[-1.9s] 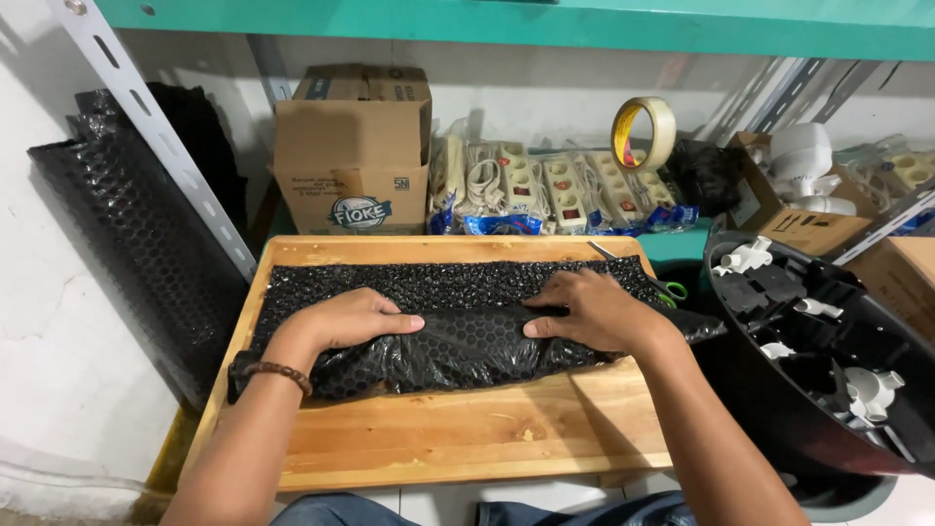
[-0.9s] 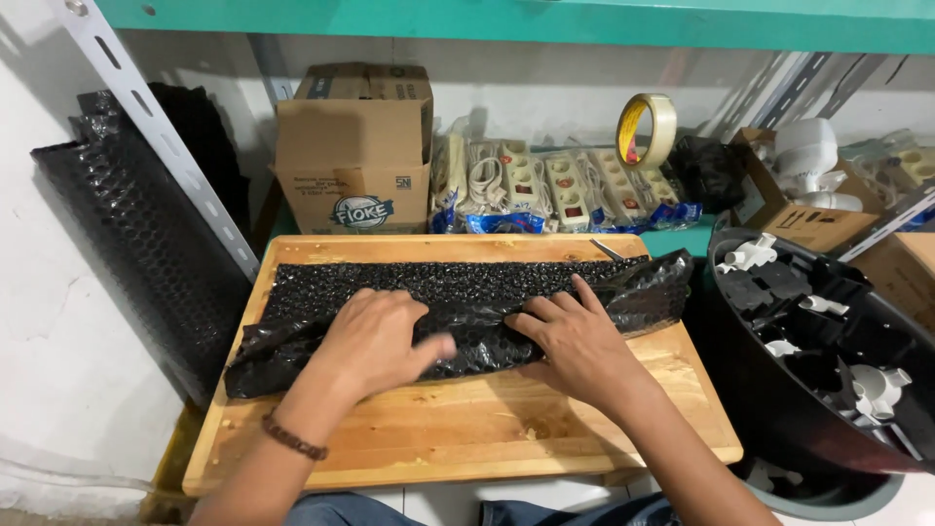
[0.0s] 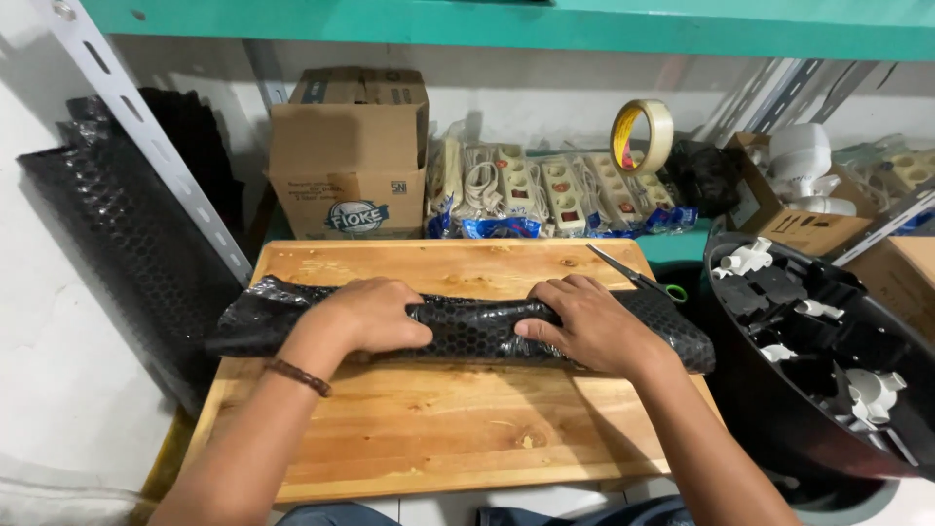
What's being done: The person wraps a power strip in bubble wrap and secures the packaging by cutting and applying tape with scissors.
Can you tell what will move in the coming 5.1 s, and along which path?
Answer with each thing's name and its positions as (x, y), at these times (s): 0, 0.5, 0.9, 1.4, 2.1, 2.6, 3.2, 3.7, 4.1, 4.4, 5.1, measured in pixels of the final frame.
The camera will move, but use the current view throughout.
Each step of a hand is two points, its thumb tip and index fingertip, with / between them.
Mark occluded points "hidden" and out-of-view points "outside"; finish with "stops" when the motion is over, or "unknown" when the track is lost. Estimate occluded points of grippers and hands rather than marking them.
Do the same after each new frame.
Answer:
black bubble wrap bundle: (467, 327) (460, 323) (468, 325) (473, 327) (487, 328) (483, 322) (482, 311) (478, 302) (479, 295) (477, 299) (475, 342)
left hand: (429, 342)/(411, 342) (339, 317)/(311, 329) (464, 326)/(446, 259) (473, 364)/(450, 326) (473, 363)/(450, 325) (490, 318)/(452, 311) (495, 303)/(462, 273) (456, 363)/(453, 283) (434, 327)/(451, 270) (437, 335)/(453, 270) (439, 331)/(445, 321)
right hand: (519, 328)/(537, 317) (516, 314)/(533, 310) (514, 314)/(531, 308) (538, 308)/(554, 301) (578, 275)/(584, 273) (523, 292)/(527, 297) (524, 364)/(512, 295) (521, 341)/(506, 283) (528, 332)/(504, 268) (535, 330)/(507, 268) (515, 310)/(498, 282)

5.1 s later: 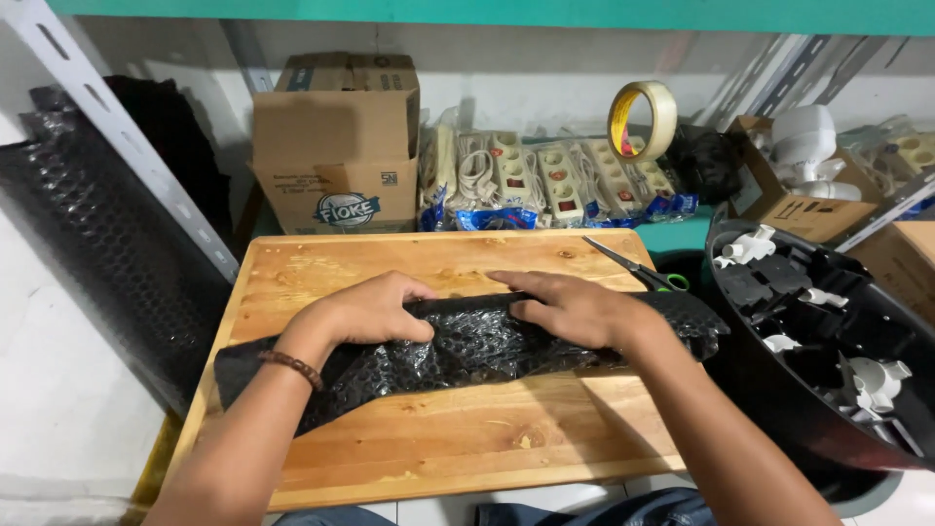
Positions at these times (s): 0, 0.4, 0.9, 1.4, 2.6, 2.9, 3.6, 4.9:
black bubble wrap bundle: (470, 340) (464, 338) (460, 322) (457, 318) stops
small piece of clear tape: hidden hidden hidden hidden hidden hidden (374, 36) (469, 311)
left hand: (433, 330)/(439, 318) (419, 330)/(431, 299) (411, 317)/(432, 291) (436, 359)/(432, 303) (439, 335)/(445, 315) (438, 337)/(443, 320) (439, 329)/(437, 321) (438, 335)/(441, 330)
right hand: (511, 307)/(493, 277) (497, 381)/(486, 296) (495, 328)/(479, 300) (495, 315)/(487, 296) (475, 317)/(479, 289) (402, 116)/(399, 113) (385, 21)/(388, 45) (477, 295)/(483, 312)

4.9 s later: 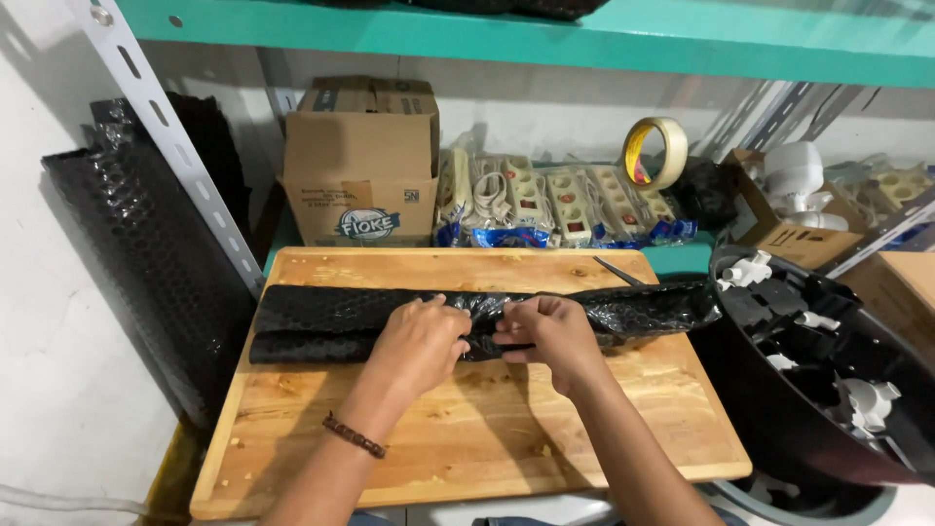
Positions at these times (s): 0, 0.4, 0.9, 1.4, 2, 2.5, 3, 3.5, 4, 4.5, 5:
left hand: (461, 345)/(464, 341) (464, 344)/(463, 338) (463, 342)/(464, 339) (454, 342)/(488, 311) (456, 352)/(492, 320) (458, 357)/(489, 318) (458, 358)/(487, 322) stops
right hand: (505, 306)/(510, 323) (503, 319)/(505, 332) (508, 325)/(506, 338) (505, 328)/(505, 343) (502, 329)/(504, 345) (503, 334)/(506, 352) (497, 348)/(499, 340) (522, 357)/(509, 362) (508, 343)/(502, 341) (504, 356)/(499, 357) (490, 366)/(492, 355)

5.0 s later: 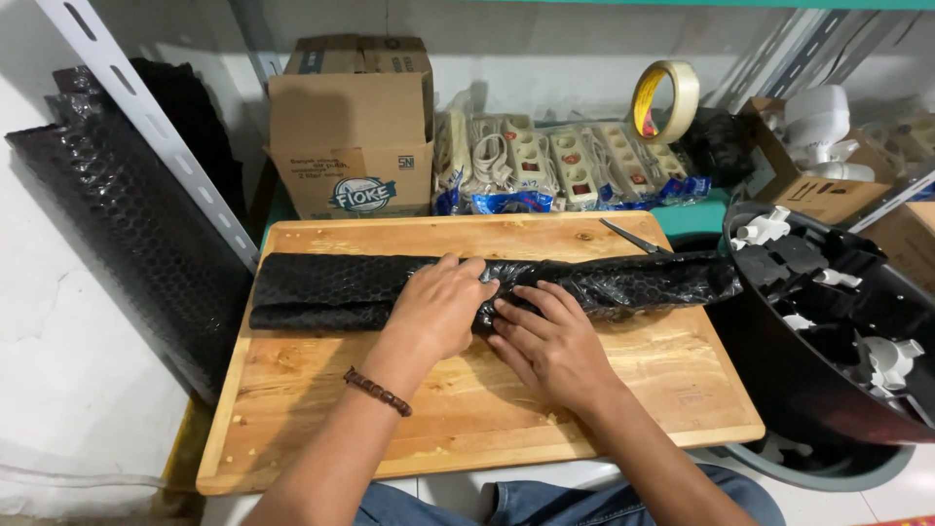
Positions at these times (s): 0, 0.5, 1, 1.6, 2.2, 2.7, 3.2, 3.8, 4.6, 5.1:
black bubble wrap bundle: (497, 291) (496, 292) (469, 291) (460, 289) (455, 294) (445, 289) stops
black and green scissors: (643, 243) (643, 243) (643, 243) (643, 243) (643, 243) (647, 251) (649, 252) (750, 176) (763, 61) (752, 56)
roll of clear tape: (663, 101) (663, 101) (663, 101) (663, 101) (663, 101) (663, 101) (665, 90) (671, 113) (669, 119) (666, 120)
left hand: (460, 330)/(487, 298) (461, 322)/(480, 302) (428, 321)/(442, 302) (527, 327)/(517, 249) (553, 297)/(520, 239) (647, 129)/(631, 113) (695, 89)/(648, 66) (699, 44)/(699, 65) (694, 49)/(703, 60) (693, 51)/(703, 64)
right hand: (491, 337)/(493, 326) (551, 287)/(559, 262) (639, 279)/(671, 245) (640, 279)/(667, 249) (674, 266)/(664, 249) (695, 253)/(680, 247) (673, 277)/(668, 256) (773, 214)/(776, 187) (812, 97)/(787, 75) (816, 75)/(793, 57)

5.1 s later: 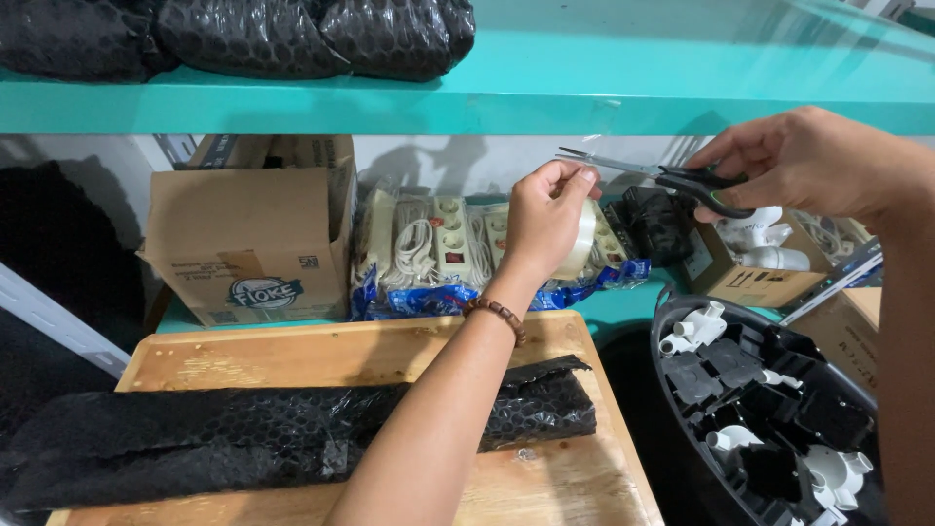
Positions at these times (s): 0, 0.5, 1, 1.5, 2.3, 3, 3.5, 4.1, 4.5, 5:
black and green scissors: (656, 172) (587, 209) (509, 172) (479, 167) (418, 64) (403, 70) (510, 182) (528, 178) (506, 174) (507, 179)
roll of clear tape: (570, 238) (526, 269) (510, 271) (506, 280) (426, 245) (421, 243) (417, 241) (418, 245) stops
left hand: (588, 172)/(602, 184) (536, 209)/(549, 217) (528, 222)/(543, 225) (535, 253)/(523, 219) (456, 249)/(426, 196) (429, 190)/(442, 183) (418, 185)/(441, 192) stops
right hand: (718, 201)/(696, 178) (618, 276)/(605, 225) (556, 220)/(540, 158) (538, 205)/(517, 153) (479, 124)/(456, 63) (454, 114)/(440, 60) (548, 242)/(534, 190) (554, 226)/(555, 187) (530, 223)/(538, 191) (531, 224)/(537, 194)

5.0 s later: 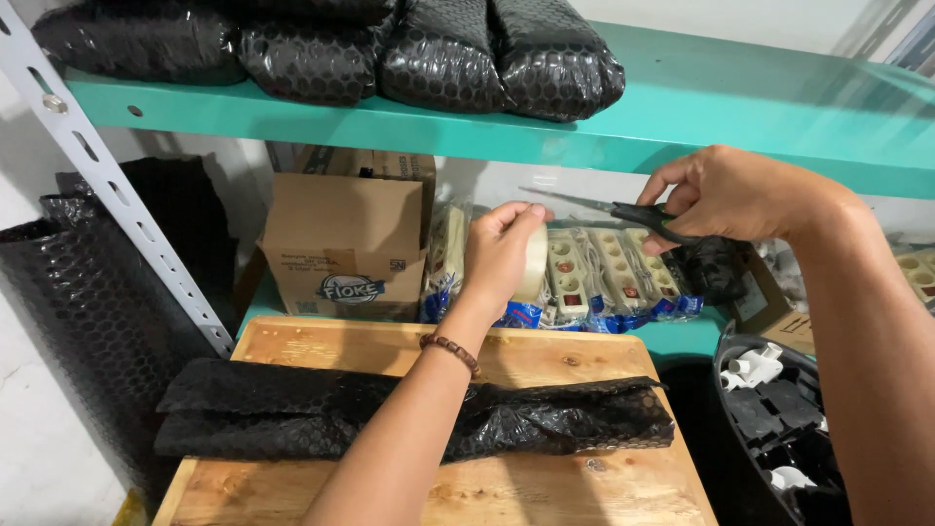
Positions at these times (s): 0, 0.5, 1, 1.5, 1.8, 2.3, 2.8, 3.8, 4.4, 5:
black and green scissors: (617, 209) (592, 228) (537, 249) (529, 242) (540, 212) (502, 123) (483, 131) (541, 161) (590, 221) (569, 212)
roll of clear tape: (524, 262) (501, 291) (530, 327) (556, 348) (545, 328) (506, 251) (491, 244) (485, 244) stops
left hand: (540, 211)/(555, 218) (509, 250)/(527, 254) (550, 287)/(563, 297) (577, 317)/(576, 287) (590, 343)/(546, 261) (540, 250)/(500, 208) (522, 226)/(495, 207) (507, 232)/(499, 202) (498, 214)/(501, 209) (497, 203)/(502, 213)
right hand: (639, 250)/(641, 225) (616, 292)/(619, 229) (586, 287)/(559, 233) (589, 276)/(565, 233) (587, 252)/(565, 205) (559, 172)/(545, 119) (537, 164)/(526, 123) (553, 216)/(565, 157) (610, 277)/(615, 241) (588, 260)/(593, 234)

